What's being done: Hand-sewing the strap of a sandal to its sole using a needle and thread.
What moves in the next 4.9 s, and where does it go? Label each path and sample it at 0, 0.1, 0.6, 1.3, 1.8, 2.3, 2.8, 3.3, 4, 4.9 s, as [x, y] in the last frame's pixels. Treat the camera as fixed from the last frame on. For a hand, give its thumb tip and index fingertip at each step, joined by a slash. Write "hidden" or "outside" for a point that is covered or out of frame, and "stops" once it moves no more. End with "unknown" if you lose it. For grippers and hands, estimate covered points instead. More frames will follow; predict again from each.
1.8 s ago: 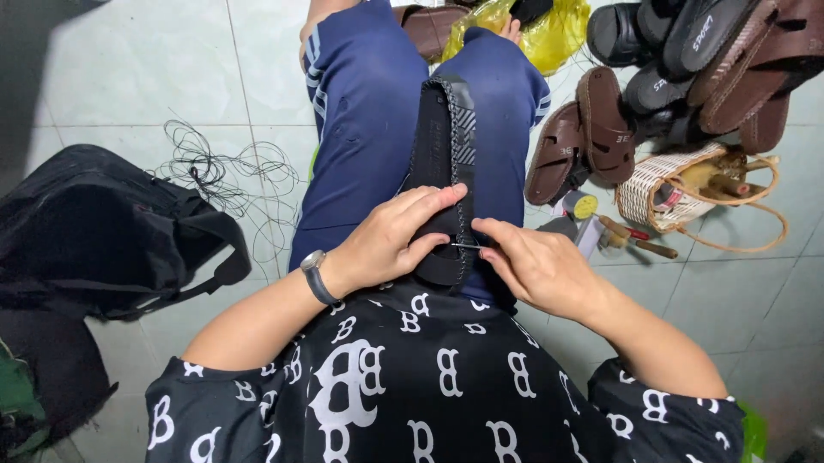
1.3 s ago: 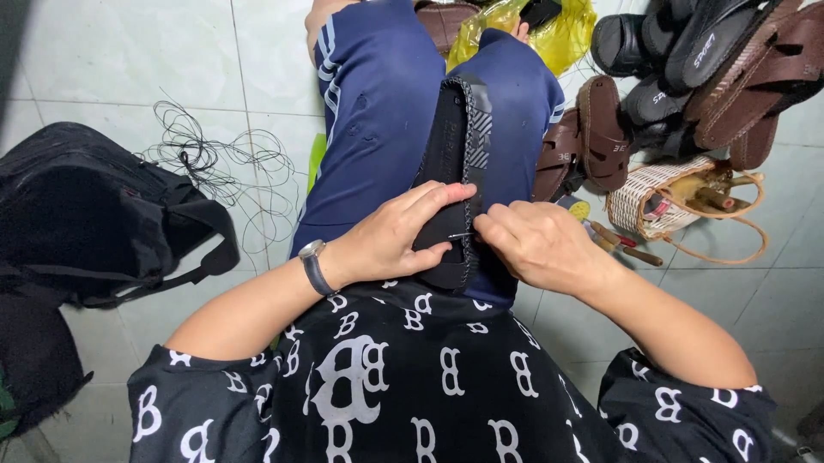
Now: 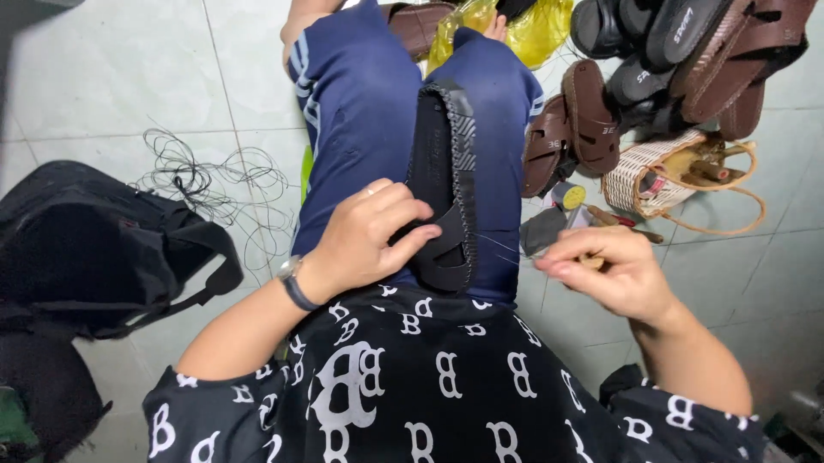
wooden-handled sewing awl: [586, 262] [588, 268] hidden hidden hidden [474, 232] hidden hidden hidden hidden
black stitching thread: [502, 244] [503, 231] [396, 211] [386, 195] hidden hidden hidden hidden [477, 232] hidden
left hand: [441, 230]/[432, 216] [436, 232]/[415, 227] [190, 136]/[205, 57] [346, 126]/[358, 140] [458, 250]/[457, 218] [428, 225]/[440, 218] [427, 215]/[432, 185] [419, 232]/[422, 195] [421, 226]/[428, 196] [431, 258]/[432, 196]
right hand: [547, 266]/[539, 265] [542, 250]/[532, 248] [612, 172]/[619, 154] [488, 242]/[462, 210] [500, 247]/[474, 224] [479, 241]/[475, 225] [606, 248]/[563, 200] [492, 247]/[471, 228] [535, 243]/[502, 218] [479, 248]/[466, 228]

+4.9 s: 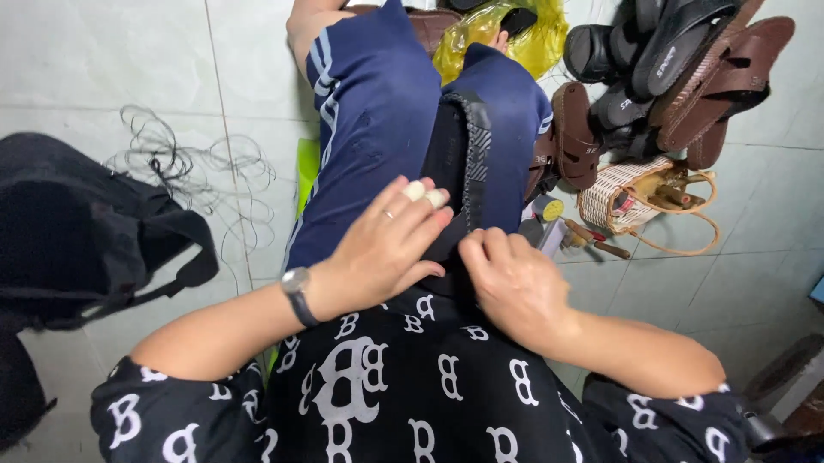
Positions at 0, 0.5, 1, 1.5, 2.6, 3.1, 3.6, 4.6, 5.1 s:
wooden-handled sewing awl: hidden hidden hidden hidden hidden [490, 237] [596, 263] [505, 235] [512, 233]
black stitching thread: hidden hidden hidden [439, 226] [527, 209] [449, 196] [374, 185] [487, 232] [449, 219]
left hand: [448, 264]/[455, 205] [434, 232]/[437, 237] [452, 237]/[463, 229] [413, 213]/[440, 206] [431, 192]/[433, 220] [465, 264]/[468, 205] [476, 246]/[475, 212] [443, 232]/[459, 205] [414, 205]/[441, 203]
right hand: [490, 257]/[478, 237] [493, 249]/[486, 237] [488, 249]/[487, 232] [503, 303]/[490, 301] [624, 197]/[627, 182] [517, 242]/[486, 226] [509, 248]/[487, 229] [560, 245]/[522, 221] [502, 245]/[502, 234]

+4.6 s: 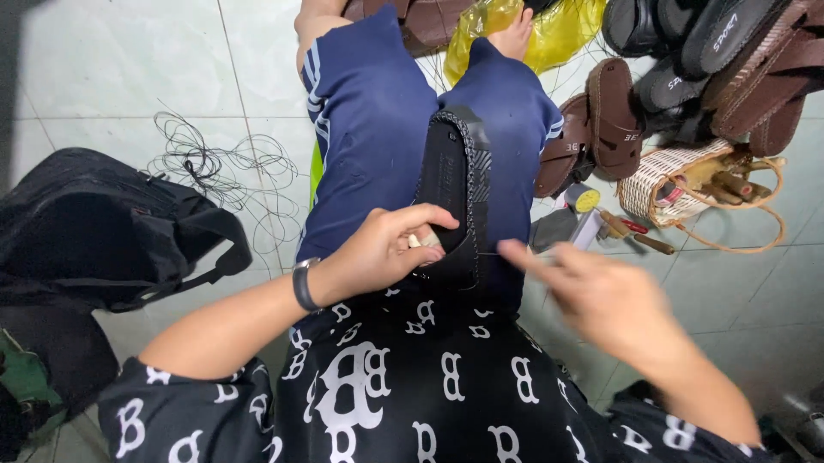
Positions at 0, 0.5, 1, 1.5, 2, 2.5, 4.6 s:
wooden-handled sewing awl: [505, 256] [512, 256] [504, 266] [496, 277] [523, 262] [476, 252] [518, 270]
black stitching thread: [484, 253] [445, 238] [404, 228] [431, 238] hidden hidden [432, 240]
left hand: [439, 251]/[456, 224] [406, 226]/[434, 225] [298, 171]/[302, 149] [423, 213]/[427, 235] [456, 288]/[443, 238] [422, 271]/[408, 269] [418, 240]/[398, 240]
right hand: [565, 269]/[523, 244] [501, 267]/[501, 256] unknown

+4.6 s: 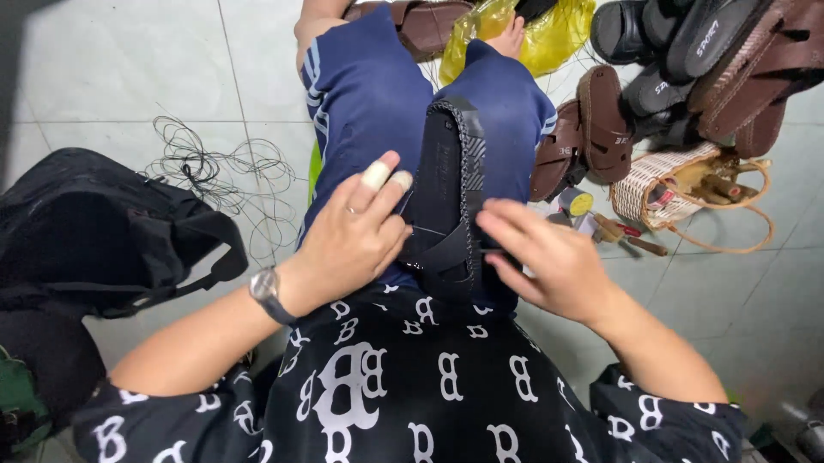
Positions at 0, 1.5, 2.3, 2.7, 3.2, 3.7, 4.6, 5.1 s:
black sandal with stitched edge: [448, 197] [465, 200] [453, 227] [486, 223] [471, 195] [468, 195] [463, 193] [460, 186]
wooden-handled sewing awl: [515, 257] hidden hidden hidden [497, 225] hidden hidden [506, 250]
left hand: [417, 228]/[398, 229] [474, 280]/[477, 222] [474, 280]/[471, 210] [476, 240]/[464, 232] [464, 213]/[467, 197] [447, 224]/[477, 208] [324, 156]/[341, 134] [434, 171]/[435, 206]
right hand: [497, 257]/[493, 215] [520, 231]/[516, 210] [501, 229]/[503, 208] [522, 248]/[512, 225] [500, 236]/[495, 213] [615, 261]/[552, 232] [737, 186]/[724, 152] [521, 218]/[477, 206]

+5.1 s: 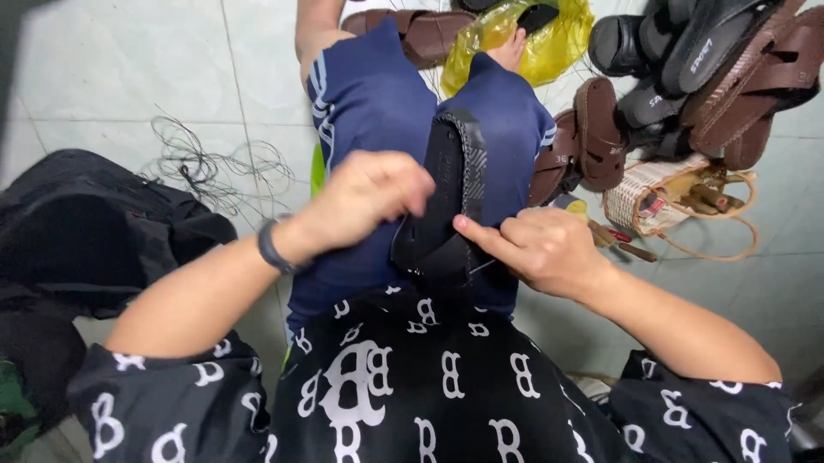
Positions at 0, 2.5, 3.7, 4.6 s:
wooden-handled sewing awl: [492, 262] [564, 252] [464, 232] hidden
black stitching thread: hidden [434, 229] [370, 212] [527, 209]
left hand: [425, 189]/[425, 221] [392, 205]/[398, 194] [482, 262]/[471, 241] [441, 235]/[459, 213]
right hand: [506, 233]/[465, 220] [573, 231]/[559, 205] [497, 246]/[479, 228] [655, 247]/[609, 191]

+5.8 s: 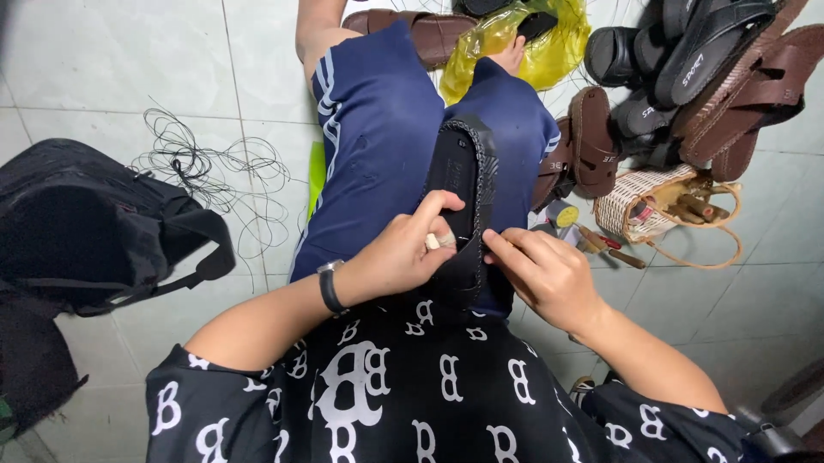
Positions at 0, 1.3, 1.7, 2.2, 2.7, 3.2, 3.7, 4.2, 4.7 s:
wooden-handled sewing awl: [487, 251] hidden [503, 261] [519, 241] [469, 237] [526, 244] [518, 249] [511, 254] [503, 259]
black stitching thread: hidden [402, 211] hidden hidden hidden hidden [481, 252] [407, 216] hidden
left hand: [451, 250]/[461, 205] [279, 168]/[302, 135] [452, 245]/[456, 266] [459, 272]/[441, 233] [456, 269]/[437, 244] [453, 243]/[460, 220] [425, 233]/[454, 226] [259, 145]/[268, 131] [441, 225]/[446, 243]

